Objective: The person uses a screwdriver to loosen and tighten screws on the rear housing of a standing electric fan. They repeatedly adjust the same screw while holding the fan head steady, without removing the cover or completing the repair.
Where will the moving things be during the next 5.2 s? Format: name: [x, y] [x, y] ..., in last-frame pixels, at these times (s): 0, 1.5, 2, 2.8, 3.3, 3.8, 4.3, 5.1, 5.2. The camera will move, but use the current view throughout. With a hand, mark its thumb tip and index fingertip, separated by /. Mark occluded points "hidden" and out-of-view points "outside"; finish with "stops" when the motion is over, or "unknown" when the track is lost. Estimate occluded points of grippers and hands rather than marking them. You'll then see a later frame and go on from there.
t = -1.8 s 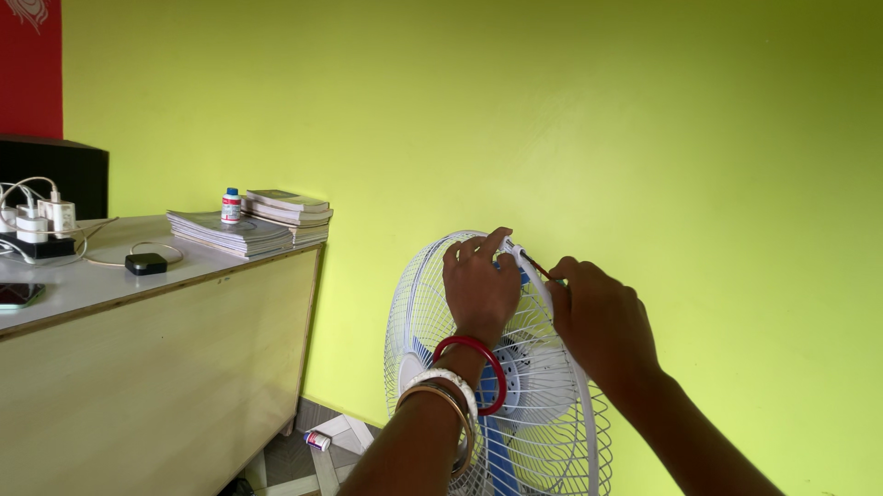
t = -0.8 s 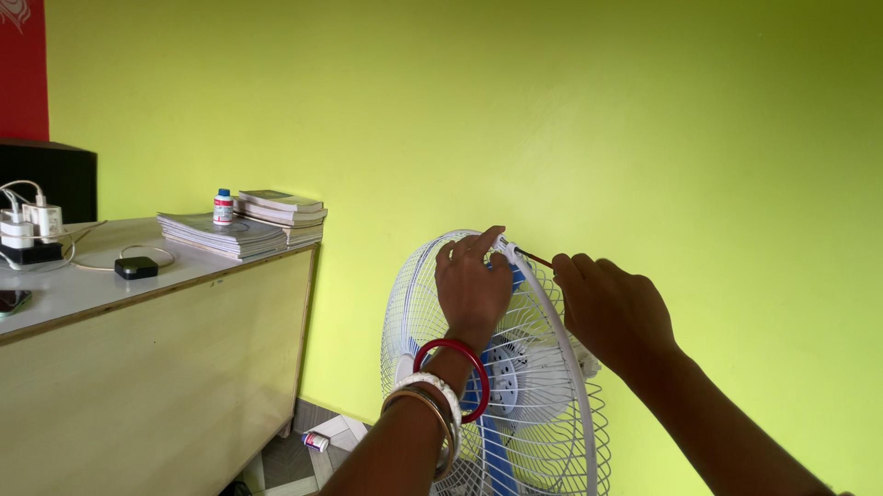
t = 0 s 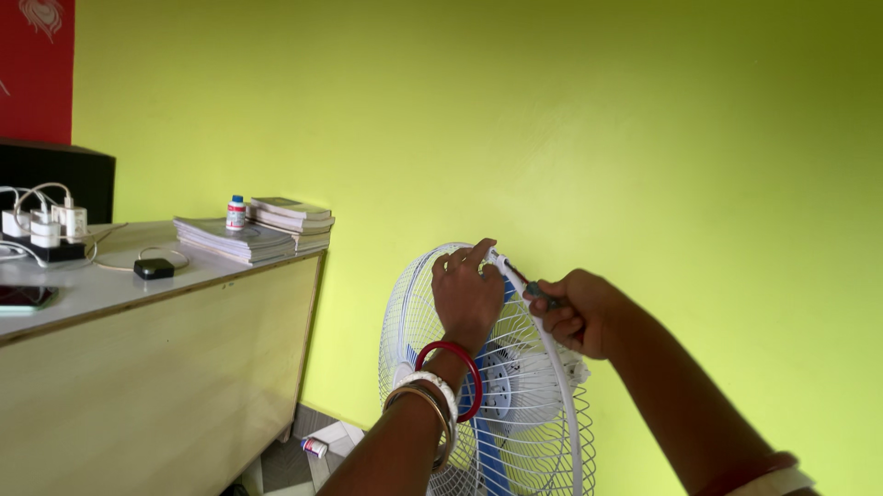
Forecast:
white standing fan with blue blades: [490, 386] [491, 386] [493, 383] [496, 381] [507, 385] [511, 389] [511, 395] [503, 389] [500, 391]
green-handled screwdriver: [533, 288] [539, 277] [550, 292] [562, 310] [634, 325] [647, 319] [618, 289] [642, 304] [640, 306]
left hand: [487, 269]/[488, 244] [486, 273]/[488, 247] [493, 267]/[495, 240] [509, 274]/[505, 248] [575, 302]/[551, 259] [563, 328]/[553, 277] [558, 281]/[559, 274] [571, 286]/[581, 272] [570, 288]/[581, 272]
right hand: [538, 284]/[532, 296] [545, 278]/[541, 293] [554, 279]/[551, 315] [556, 316]/[570, 324] [623, 328]/[631, 328] [634, 321]/[640, 312] [602, 289]/[609, 292] [620, 299]/[626, 312] [615, 298]/[624, 311]

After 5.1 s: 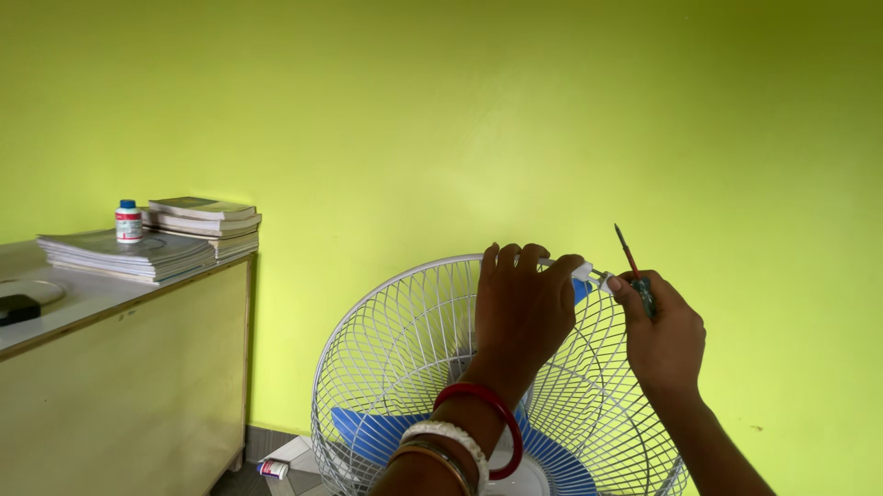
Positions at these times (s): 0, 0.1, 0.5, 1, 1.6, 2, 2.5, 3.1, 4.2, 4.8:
white standing fan with blue blades: [499, 402] [497, 405] [506, 402] [523, 387] [525, 400] [517, 402] [529, 394] [518, 397] [534, 395] [532, 393]
green-handled screwdriver: [639, 282] [637, 286] [636, 282] [628, 276] [632, 277] [642, 282] [644, 282] [654, 293] [647, 321] [610, 358]
left hand: [564, 275]/[572, 257] [564, 277]/[573, 257] [564, 277]/[571, 261] [560, 273]/[575, 255] [561, 277]/[573, 258] [574, 278]/[578, 260] [581, 295]/[546, 249] [585, 363]/[569, 255] [604, 342]/[579, 264] [543, 318]/[528, 256]
right hand: [615, 281]/[620, 293] [611, 280]/[619, 292] [612, 279]/[622, 291] [612, 272]/[618, 281] [616, 275]/[619, 272] [620, 278]/[625, 287] [630, 283]/[634, 282] [642, 295]/[641, 294] [632, 330]/[636, 308] [599, 360]/[600, 327]

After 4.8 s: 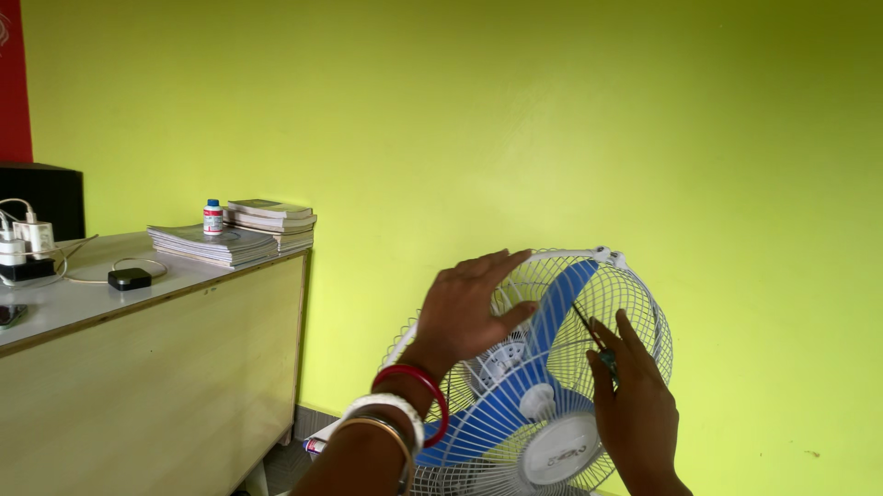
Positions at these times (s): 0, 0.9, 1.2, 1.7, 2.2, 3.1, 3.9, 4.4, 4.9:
white standing fan with blue blades: [524, 379] [499, 371] [486, 373] [465, 369] [476, 379] [458, 375] [449, 360] stops
green-handled screwdriver: [604, 353] [686, 337] [607, 379] [503, 403] [625, 385] [577, 404] [582, 363] [617, 310] [634, 374]
left hand: [535, 307]/[525, 252] [432, 263]/[437, 233] [420, 245]/[392, 249] [507, 273]/[476, 233] [486, 279]/[485, 280] [462, 279]/[473, 250] [455, 285]/[437, 232] stops
right hand: [593, 353]/[597, 323] [652, 331]/[669, 338] [588, 364]/[614, 390] [500, 406]/[508, 389] [609, 381]/[617, 365] [565, 407]/[588, 396] [581, 394]/[590, 376] [636, 309]/[657, 297] [669, 373]/[684, 391]

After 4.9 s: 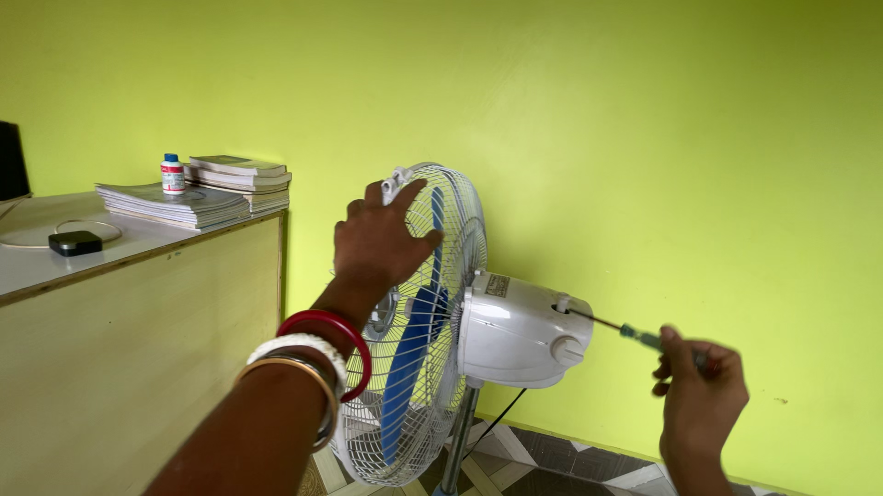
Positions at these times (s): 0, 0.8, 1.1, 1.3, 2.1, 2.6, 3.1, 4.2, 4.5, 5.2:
white standing fan with blue blades: [439, 320] [438, 313] [434, 308] [430, 306] [433, 305] [443, 303] [450, 304] [452, 304] [456, 298] [464, 293]
green-handled screwdriver: [632, 332] [610, 342] [589, 317] [587, 311] [573, 420] [554, 424] [557, 437] [537, 435] [529, 426] [549, 449]
left hand: [438, 239]/[418, 181] [430, 225]/[408, 175] [476, 277]/[481, 233] [550, 306]/[521, 254] [552, 297]/[537, 295] [543, 309]/[552, 309] [543, 313]/[554, 310] [538, 315]/[549, 320] [534, 314]/[546, 317] [520, 302]/[529, 314]
right hand: [668, 330]/[683, 347] [632, 359]/[596, 375] [595, 337]/[589, 345] [597, 329]/[587, 338] [572, 445]/[581, 423] [555, 451]/[569, 426] [556, 466]/[573, 439] [533, 466]/[553, 440] [528, 457]/[542, 437] [549, 475]/[564, 461]

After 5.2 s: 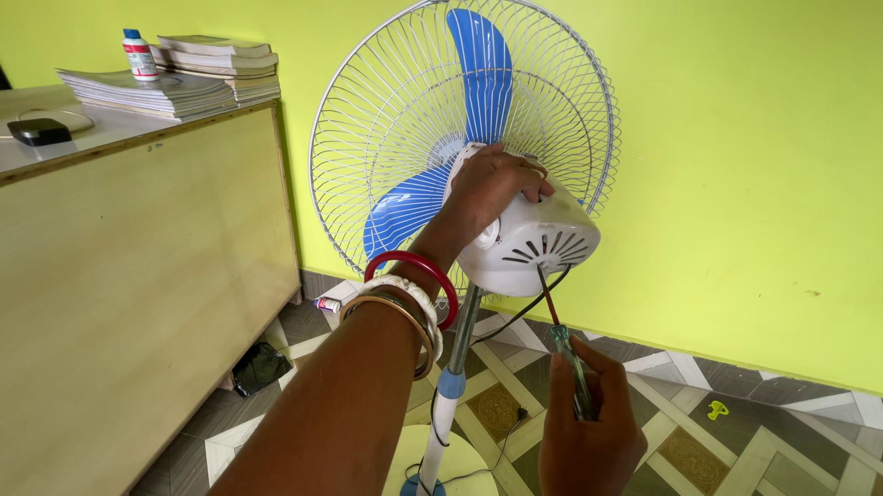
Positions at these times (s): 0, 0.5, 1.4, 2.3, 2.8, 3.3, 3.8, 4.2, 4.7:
green-handled screwdriver: [560, 335] [562, 334] [574, 325] [561, 331] [554, 327] [559, 323] [579, 340] [528, 316] [506, 297]
right hand: [559, 359]/[576, 346] [560, 358]/[576, 345] [572, 344]/[590, 332] [558, 352]/[574, 339] [547, 351]/[567, 332] [554, 356]/[567, 342] [611, 383]/[613, 366] [537, 362]/[548, 339] [505, 330]/[510, 314]

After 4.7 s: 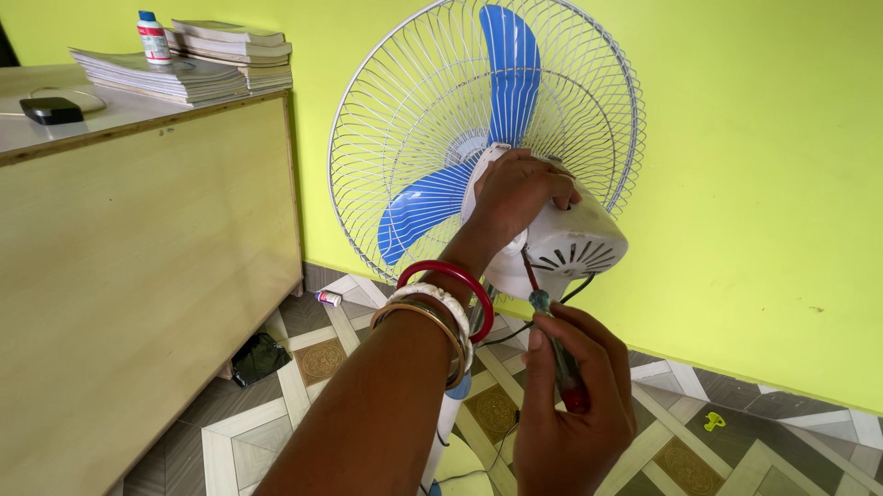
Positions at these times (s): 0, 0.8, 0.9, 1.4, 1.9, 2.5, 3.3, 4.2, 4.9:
green-handled screwdriver: [539, 302] [549, 304] [553, 303] [596, 236] [595, 222] [589, 211] [595, 221] [565, 230] [565, 227]
left hand: [564, 190]/[564, 209] [565, 203]/[568, 211] [566, 200]/[567, 213] [569, 194]/[567, 213] [569, 194]/[571, 211] [569, 198]/[567, 210] [567, 191]/[564, 214] [570, 193]/[572, 210] [577, 184]/[574, 189]
right hand: [537, 335]/[543, 319] [554, 338]/[556, 322] [561, 333]/[566, 319] [646, 199]/[650, 193] [640, 189]/[643, 186] [618, 193]/[612, 184] [605, 213]/[644, 210] [595, 225]/[648, 224] [631, 218]/[588, 188]

